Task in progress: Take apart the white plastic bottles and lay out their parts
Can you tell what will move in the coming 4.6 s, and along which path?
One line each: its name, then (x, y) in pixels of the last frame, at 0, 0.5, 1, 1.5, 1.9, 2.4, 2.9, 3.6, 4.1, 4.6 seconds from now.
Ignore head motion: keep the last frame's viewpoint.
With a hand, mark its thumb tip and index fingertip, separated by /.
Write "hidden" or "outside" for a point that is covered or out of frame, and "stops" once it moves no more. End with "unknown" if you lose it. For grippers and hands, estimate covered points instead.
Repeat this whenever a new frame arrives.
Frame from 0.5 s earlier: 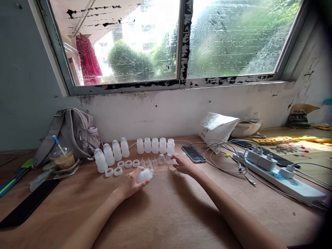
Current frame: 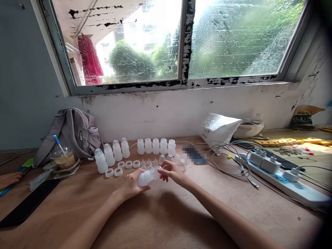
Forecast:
white plastic baby bottle: (145, 178) (146, 182) (146, 181) (146, 175) (147, 175) (145, 176) (143, 162) (134, 146) stops
clear dome bottle cap: (157, 172) (155, 177) (155, 177) (153, 167) (151, 163) (144, 164) (141, 150) (133, 138) stops
left hand: (150, 188)/(147, 174) (150, 190)/(149, 177) (150, 188)/(148, 176) (151, 182)/(147, 172) (149, 186)/(147, 169) (149, 183)/(143, 164) (144, 154)/(142, 147) (135, 139)/(133, 136) (135, 139)/(132, 134) (127, 170)/(127, 162)
right hand: (159, 169)/(162, 169) (157, 173)/(161, 174) (155, 174)/(160, 174) (153, 176)/(153, 167) (155, 175)/(153, 164) (156, 175)/(153, 167) (157, 176)/(155, 169) (158, 178)/(154, 171) (158, 178)/(154, 172) (156, 179)/(153, 175)

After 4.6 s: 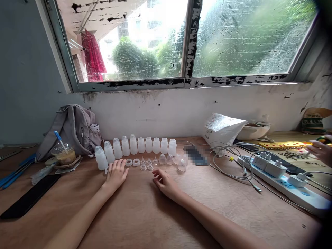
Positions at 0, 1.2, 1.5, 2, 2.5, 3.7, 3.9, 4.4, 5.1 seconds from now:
white screw collar ring: hidden (138, 171) (144, 178) (145, 181) (155, 174) (154, 176) (155, 176) (153, 173) (154, 176)
clear silicone nipple: (149, 166) (144, 181) (144, 180) (145, 180) (155, 174) stops
left hand: (127, 168)/(127, 160) (137, 174)/(139, 166) (143, 181)/(146, 172) (145, 181)/(146, 174) (153, 166)/(154, 167) (154, 170)/(153, 172) (154, 173)/(153, 174) (151, 170)/(151, 170) (153, 171)/(153, 173)
right hand: (155, 178)/(152, 174) (149, 187)/(144, 184) (152, 176)/(150, 180) (153, 176)/(151, 180) (157, 172)/(156, 170) (155, 171)/(154, 173) (155, 172)/(156, 176) (155, 171)/(154, 170) (154, 171)/(155, 175)

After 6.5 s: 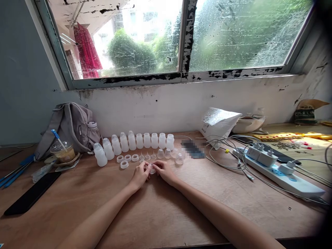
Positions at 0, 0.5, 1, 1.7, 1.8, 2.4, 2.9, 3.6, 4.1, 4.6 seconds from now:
white plastic baby bottle: (140, 141) (140, 141) (140, 141) (140, 141) (140, 141) (140, 141) (140, 141) (140, 141) (140, 141) (140, 163)
white screw collar ring: (152, 169) (152, 170) (151, 168) (155, 167) (156, 167) (149, 165) (149, 167) (152, 163) stops
clear silicone nipple: (152, 168) (152, 169) (151, 168) (154, 167) (154, 167) (152, 165) (153, 166) (155, 162) stops
left hand: (152, 165)/(151, 167) (152, 166)/(150, 169) (151, 165)/(151, 167) (155, 170)/(155, 166) (155, 170)/(155, 166) (149, 163)/(149, 162) (148, 161)/(150, 162) (144, 148)/(143, 144) (141, 141)/(140, 140) (141, 158)/(143, 155)
right hand: (152, 165)/(149, 165) (152, 166)/(151, 168) (152, 166)/(151, 165) (156, 166)/(156, 164) (156, 166)/(156, 164) (155, 162)/(154, 161) (154, 163)/(154, 166) (157, 161)/(157, 163) (157, 161)/(157, 163) (158, 160)/(159, 161)

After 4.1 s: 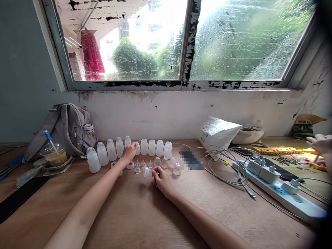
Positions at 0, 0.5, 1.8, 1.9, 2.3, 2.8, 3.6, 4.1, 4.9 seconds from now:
white plastic baby bottle: (136, 148) (134, 173) (139, 175) (139, 175) (139, 178) (139, 180) (142, 183) (141, 182) (140, 178)
white screw collar ring: (147, 172) (149, 170) (149, 172) (149, 172) (149, 174) (150, 177) (151, 179) (150, 180) (148, 175)
left hand: (138, 147)/(137, 147) (136, 167)/(138, 164) (142, 181)/(141, 169) (142, 181)/(141, 169) (142, 183)/(142, 171) (143, 186)/(142, 172) (144, 190)/(145, 175) (143, 188)/(144, 174) (141, 183)/(142, 171)
right hand: (153, 170)/(153, 173) (154, 170)/(155, 171) (155, 169)/(155, 170) (155, 169)/(155, 171) (155, 168)/(159, 178) (154, 170)/(160, 178) (151, 177)/(156, 182) (163, 165)/(165, 166) (168, 162)/(169, 163)

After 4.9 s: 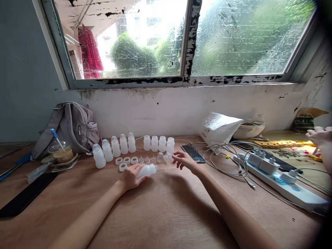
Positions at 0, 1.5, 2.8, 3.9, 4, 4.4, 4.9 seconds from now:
white plastic baby bottle: (145, 172) (151, 183) (142, 155) (138, 143) stops
white screw collar ring: (153, 169) (161, 182) (146, 147) (138, 137) stops
white screw collar ring: (123, 167) (123, 167) (123, 167) hidden hidden (126, 160) (137, 171)
clear silicone nipple: hidden (141, 164) (141, 164) (141, 164) (141, 164) (138, 170) (137, 172)
clear dome bottle cap: (168, 158) (166, 182) (149, 143) (138, 134) stops
left hand: (146, 177)/(146, 166) (152, 191)/(154, 176) (140, 165)/(136, 154) (130, 164)/(127, 166) (130, 165)/(128, 166) (131, 162)/(132, 161) (138, 175)/(140, 166)
right hand: (171, 156)/(172, 157) (163, 160)/(158, 175) (148, 148)/(148, 143) (140, 144)/(140, 144) (140, 155)/(141, 156) (141, 171)/(138, 169) (147, 165)/(142, 162)

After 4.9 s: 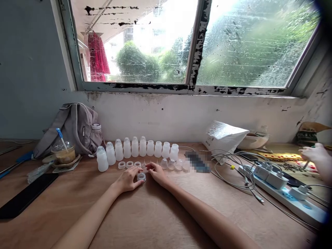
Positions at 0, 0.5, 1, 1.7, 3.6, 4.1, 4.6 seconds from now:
white plastic baby bottle: (150, 148) (150, 148) (150, 148) (150, 148) (156, 170) (153, 170) (153, 171)
white screw collar ring: (141, 177) (141, 177) (143, 174) (146, 171) hidden (142, 167) (142, 168)
clear silicone nipple: (141, 178) (141, 177) (143, 173) (145, 171) hidden (137, 167) (138, 168)
left hand: (143, 181)/(145, 172) (143, 176)/(144, 173) (142, 167)/(142, 167) (144, 170)/(145, 170) unknown
right hand: (151, 170)/(146, 167) (152, 171)/(145, 168) (146, 173)/(146, 171) (150, 170)/(149, 168) (153, 170)/(157, 158) (152, 174)/(152, 166) (151, 176)/(151, 166)

